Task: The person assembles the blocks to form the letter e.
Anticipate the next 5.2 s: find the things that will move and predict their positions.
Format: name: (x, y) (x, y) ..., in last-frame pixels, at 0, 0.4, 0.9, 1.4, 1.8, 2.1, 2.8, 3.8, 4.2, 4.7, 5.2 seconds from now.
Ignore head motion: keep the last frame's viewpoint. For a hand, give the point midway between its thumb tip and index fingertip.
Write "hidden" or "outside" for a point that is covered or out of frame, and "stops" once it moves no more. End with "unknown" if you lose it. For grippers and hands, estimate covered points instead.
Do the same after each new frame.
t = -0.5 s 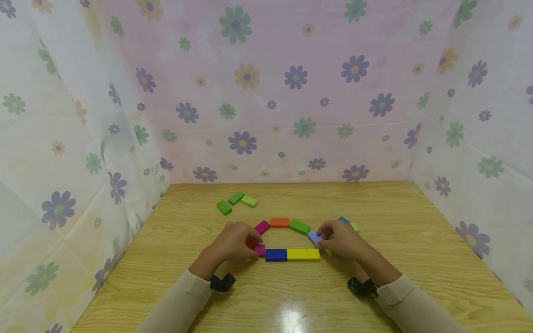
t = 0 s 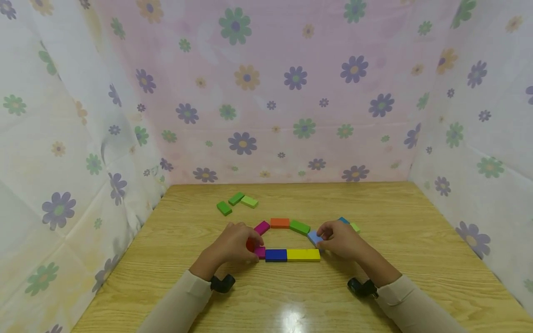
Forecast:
left hand: (266, 256) (266, 257) (267, 257) (268, 258) (269, 256) (268, 251) (263, 229) (236, 203) (230, 206) (231, 211) (230, 211)

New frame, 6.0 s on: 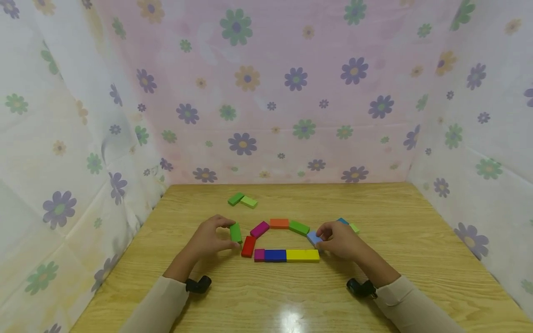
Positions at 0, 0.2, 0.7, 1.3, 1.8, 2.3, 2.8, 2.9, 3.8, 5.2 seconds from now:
green rectangular block: (236, 233) (237, 240) (241, 261) (245, 269) stops
left hand: (243, 235) (243, 242) (247, 265) (250, 273) (250, 275) (251, 274) (251, 273) stops

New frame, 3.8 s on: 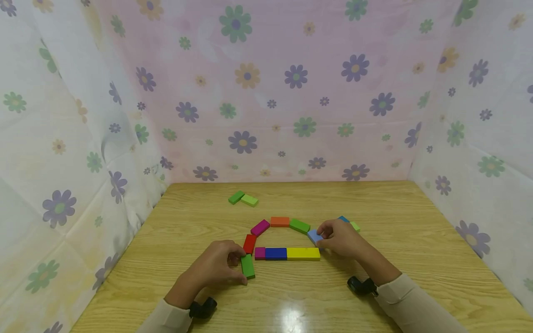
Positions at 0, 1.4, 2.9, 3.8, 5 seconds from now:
left hand: (252, 271) (252, 268) (250, 196) (253, 204) (254, 205)

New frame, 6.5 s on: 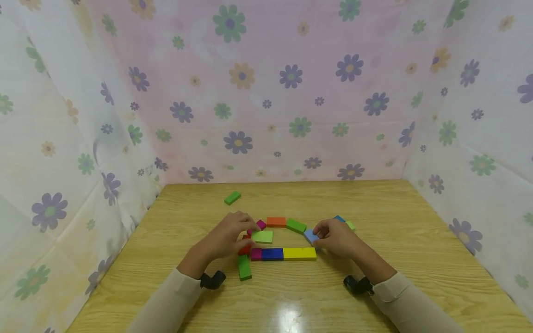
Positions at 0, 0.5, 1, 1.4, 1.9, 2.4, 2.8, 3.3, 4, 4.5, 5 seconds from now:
light green rectangular block: (262, 237) (263, 263) (263, 277) (261, 283) (261, 285) stops
left hand: (262, 240) (264, 266) (263, 280) (262, 285) (261, 287) (260, 287) (260, 288) (260, 288) (259, 288) (262, 268) (264, 242)

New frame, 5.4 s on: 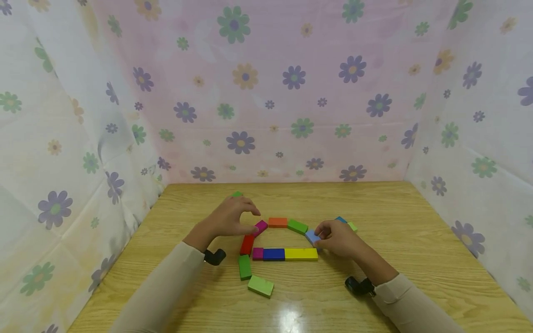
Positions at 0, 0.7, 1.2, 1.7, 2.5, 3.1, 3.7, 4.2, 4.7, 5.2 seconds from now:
green rectangular block: (237, 194) (237, 194) (237, 194) (235, 196) (237, 194) (249, 195) (266, 218) (287, 256) (296, 286) (293, 292)
left hand: (263, 224) (253, 196) (241, 195) (237, 198) (240, 196) (251, 199) (266, 223) (285, 261) (293, 291) (291, 297)

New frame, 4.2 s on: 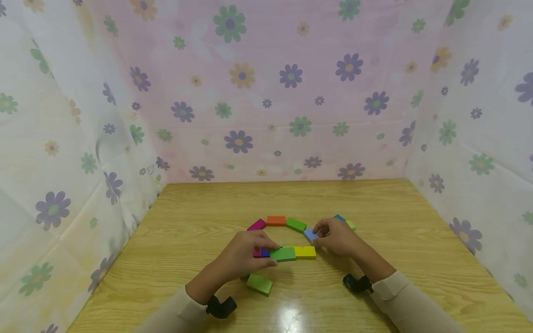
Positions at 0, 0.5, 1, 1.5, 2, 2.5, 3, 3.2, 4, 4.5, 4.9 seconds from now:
green rectangular block: (282, 254) (291, 284) (289, 290) (288, 293) stops
left hand: (283, 259) (291, 289) (289, 295) (288, 297) (287, 298) stops
right hand: (318, 240) (318, 240) (318, 240) (318, 240) (318, 240) (318, 240) (318, 240) (318, 240) (328, 227) (351, 220) (354, 225)

